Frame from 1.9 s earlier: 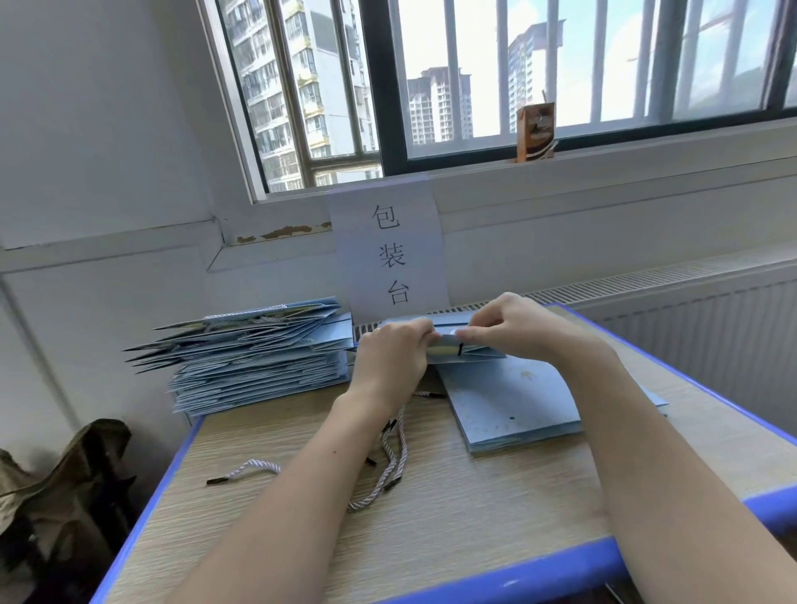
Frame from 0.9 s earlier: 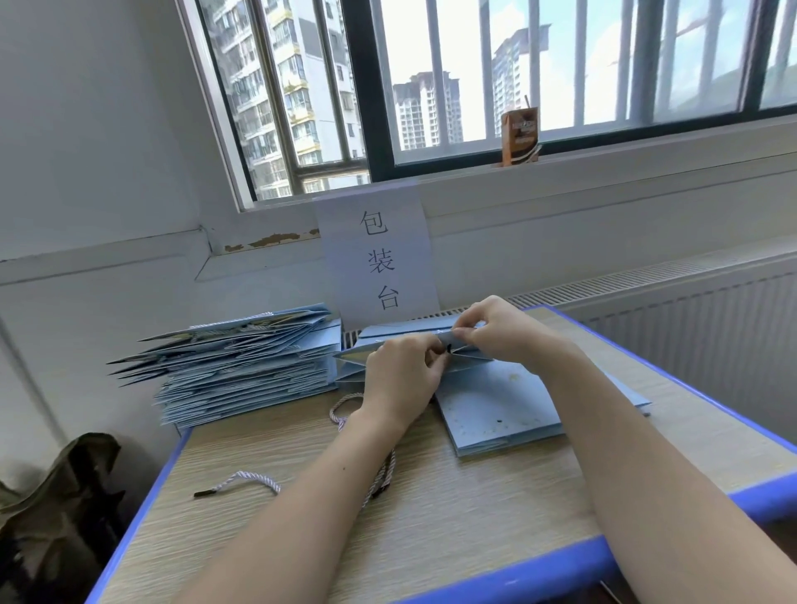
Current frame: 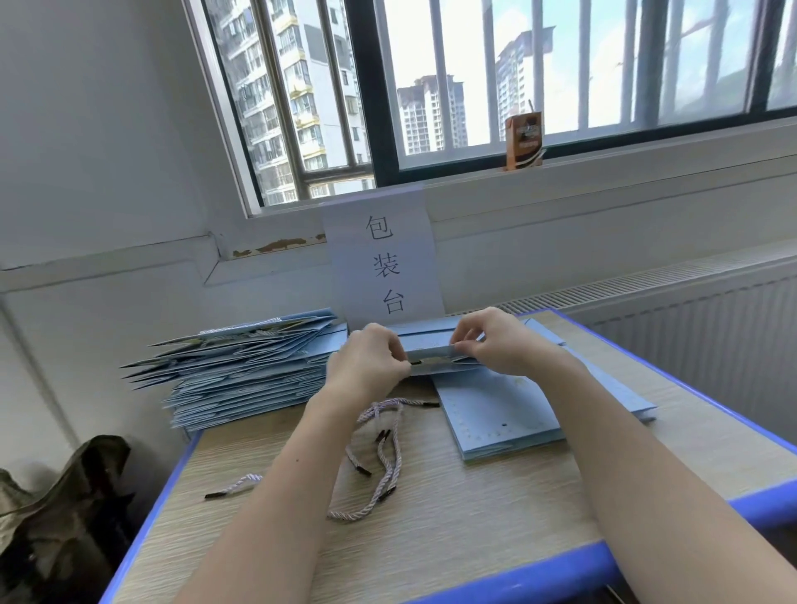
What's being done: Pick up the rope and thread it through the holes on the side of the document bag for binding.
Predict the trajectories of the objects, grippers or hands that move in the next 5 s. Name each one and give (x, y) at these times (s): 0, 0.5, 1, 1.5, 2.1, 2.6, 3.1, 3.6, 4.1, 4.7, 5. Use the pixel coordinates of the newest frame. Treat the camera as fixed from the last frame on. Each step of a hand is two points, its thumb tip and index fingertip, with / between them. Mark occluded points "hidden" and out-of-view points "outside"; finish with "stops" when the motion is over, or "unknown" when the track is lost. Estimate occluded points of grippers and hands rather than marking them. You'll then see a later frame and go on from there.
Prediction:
light blue paper bag: (430, 347) (426, 346) (435, 346) (436, 349) (439, 348) (435, 347) (434, 347) (418, 371) (421, 356) stops
white braided rope with black tips: (421, 361) (414, 366) (443, 371) (441, 371) (441, 367) (450, 378) (446, 373) (422, 369) (430, 364) (437, 356) (427, 349)
left hand: (402, 362)/(403, 365) (400, 355)/(399, 359) (424, 369)/(428, 374) (426, 351)/(430, 355) (425, 365)/(437, 367) (434, 399)/(440, 397) (431, 384)/(437, 384) (419, 357)/(425, 353) (415, 367)/(414, 357) (412, 348)/(412, 367) (407, 346)/(402, 370)
right hand: (451, 345)/(452, 349) (452, 341)/(453, 347) (453, 345)/(452, 350) (453, 345)/(451, 351) (455, 346)/(453, 352) (461, 350)/(457, 355) (459, 355)/(456, 358) (419, 375)/(426, 365) (430, 351)/(438, 354) (445, 362)/(451, 372) (444, 333)/(447, 351)

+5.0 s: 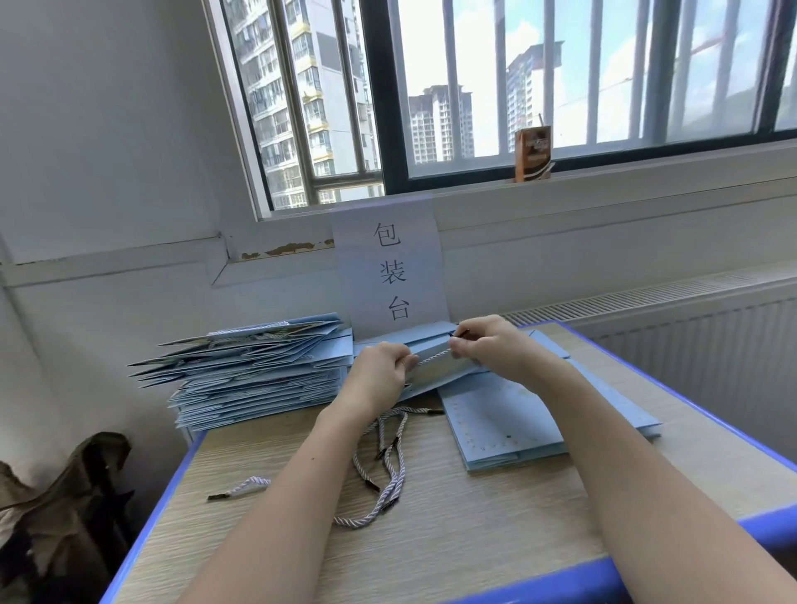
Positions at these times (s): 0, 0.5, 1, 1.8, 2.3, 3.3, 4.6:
light blue paper bag: (432, 362) (441, 357) (436, 357) (450, 365) (442, 368) (449, 374) (245, 334)
white braided rope with black tips: (433, 357) (438, 344) (435, 378) (455, 392) (470, 392) (457, 388) hidden
left hand: (413, 354)/(407, 378) (419, 349)/(418, 369) (421, 351)/(418, 373) (438, 381)/(444, 380) (418, 371)/(435, 378) (421, 374)/(437, 382) (348, 338)/(338, 330)
right hand: (450, 342)/(453, 360) (460, 323)/(461, 336) (461, 369)/(455, 361) (453, 390)/(468, 373) (454, 367)/(454, 362) (489, 378)/(460, 377) (420, 379)/(436, 382)

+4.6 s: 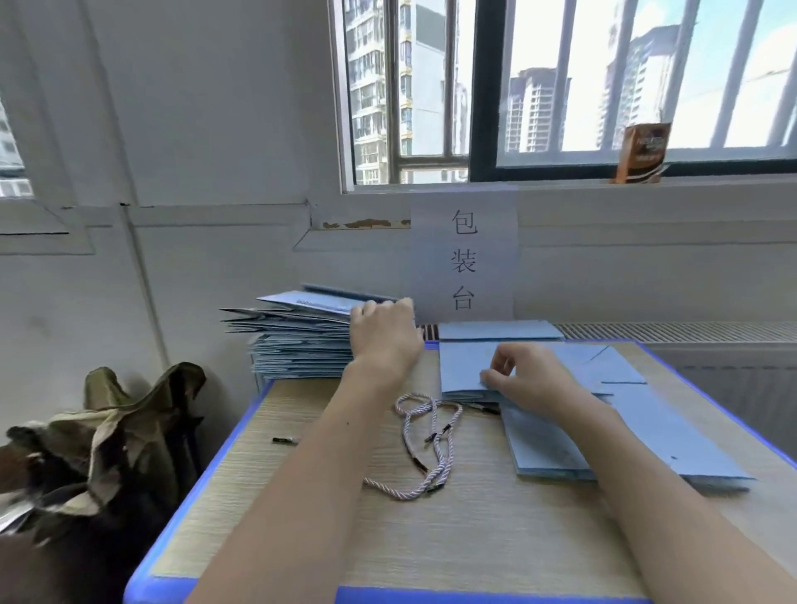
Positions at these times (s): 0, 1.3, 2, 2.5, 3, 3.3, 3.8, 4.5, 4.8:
light blue paper bag: (321, 300) (347, 302) stops
light blue paper bag: (479, 356) (479, 356) (513, 346) (548, 247) (619, 382) (614, 385) (572, 408) (593, 416) (589, 410)
white braided rope with black tips: (446, 430) (524, 383) (550, 403) (560, 391) (571, 420) (560, 422) (482, 355) (549, 411) (552, 409)
white braided rope with black tips: (411, 405) (453, 408) (468, 402) (481, 397) (462, 402) (448, 415) (447, 411) (445, 405) (451, 404)
left hand: (415, 321)/(406, 311) (487, 359)/(487, 351) (493, 365)/(496, 362) (471, 294)/(476, 286) (472, 371)/(484, 361) (484, 364)/(482, 368) (476, 368)/(471, 373) (463, 363)/(464, 352) (469, 363)/(477, 353)
right hand: (480, 374)/(496, 380) (552, 326)/(542, 327) (540, 307)/(536, 321) (523, 311)/(535, 316) (511, 362)/(512, 357) (489, 358)/(496, 368) (491, 348)/(501, 351) (492, 344)/(483, 342) (489, 340)/(491, 341)

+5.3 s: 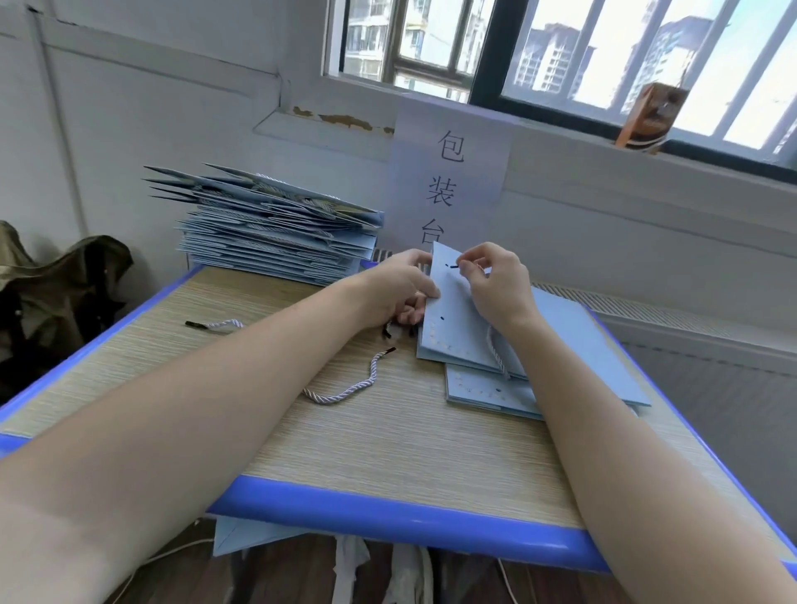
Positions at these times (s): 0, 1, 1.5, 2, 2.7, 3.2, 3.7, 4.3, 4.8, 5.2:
light blue paper bag: (538, 321) (491, 170) (465, 194) (471, 196) (465, 235) (464, 236) (471, 225) (431, 199) (465, 193) (445, 189)
white braided rope with black tips: (496, 352) (507, 319) (490, 312) (485, 304) (491, 294) (498, 321) (499, 305) (456, 217) (495, 207) (475, 193)
white braided rope with black tips: (398, 326) (411, 303) stops
left hand: (431, 295)/(439, 269) (461, 235)/(498, 165) (448, 219)/(463, 204) (449, 220)/(459, 221) (433, 239)/(440, 244) (434, 244)/(429, 254) (430, 249)/(435, 238) (436, 213)/(433, 227) (443, 213)/(453, 200) (444, 210)/(450, 194)
right hand: (467, 260)/(459, 263) (505, 190)/(511, 192) (468, 219)/(477, 213) (467, 209)/(473, 215) (491, 237)/(491, 243) (495, 235)/(493, 246) (506, 226)/(508, 235) (447, 278)/(449, 273) (438, 280)/(447, 276) (463, 255)/(454, 246)

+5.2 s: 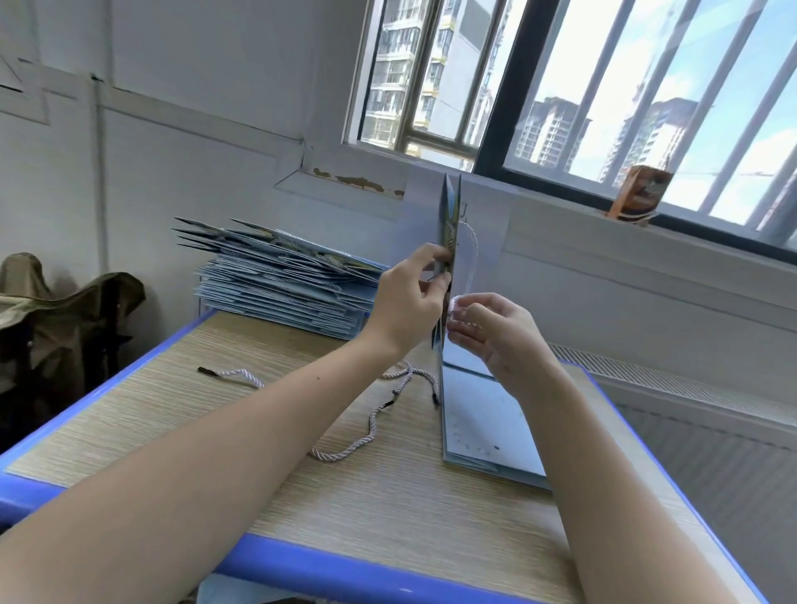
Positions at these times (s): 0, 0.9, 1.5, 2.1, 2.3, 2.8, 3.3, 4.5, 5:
light blue paper bag: (448, 255) (449, 258) (447, 259) (448, 261) (440, 259) (433, 257) (446, 267) (453, 275) (456, 284)
white braided rope with black tips: (476, 259) (475, 259) (478, 257) (483, 257) (478, 255) (466, 262) (483, 263) (496, 277) (499, 283)
left hand: (446, 274)/(453, 259) (443, 284)/(454, 249) (442, 285)/(453, 250) (445, 284)/(454, 249) (441, 283)/(448, 249) (422, 277)/(436, 244) (434, 286)/(452, 260) (442, 325)/(454, 307) (430, 328)/(444, 327)
right hand: (463, 315)/(455, 306) (457, 303)/(450, 308) (468, 313)/(458, 309) (466, 297)/(463, 303) (459, 305)/(454, 309) (446, 320)/(438, 321) (452, 314)/(449, 318) (458, 317)/(461, 321) (458, 323)/(463, 326)

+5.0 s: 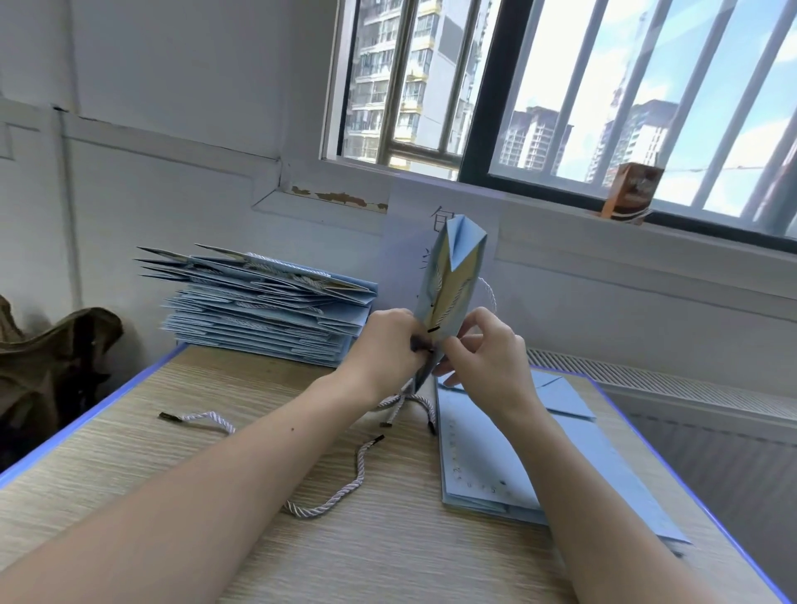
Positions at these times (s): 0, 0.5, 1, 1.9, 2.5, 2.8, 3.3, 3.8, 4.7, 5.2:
light blue paper bag: (446, 299) (455, 296) (446, 292) (417, 297) (448, 296) (471, 293) (448, 288) (417, 297) (460, 294) (471, 299)
white braided rope with black tips: (492, 295) (489, 289) (439, 284) hidden hidden (446, 329) (435, 304) hidden hidden hidden
left hand: (421, 349)/(436, 346) (423, 333)/(435, 335) (422, 275)/(426, 277) (402, 294)/(401, 280) (441, 325)/(427, 287) (443, 352)/(423, 337) (436, 316)/(425, 317) (416, 303)/(407, 300) (427, 331)/(424, 336) (436, 344)/(443, 327)
right hand: (451, 342)/(457, 344) (459, 336)/(459, 339) (459, 334)/(469, 346) (419, 356)/(428, 360) (455, 333)/(470, 340) (460, 327)/(476, 337) (436, 330)/(450, 332) (426, 357)/(436, 350) (456, 308)/(467, 332) (465, 310)/(458, 340)

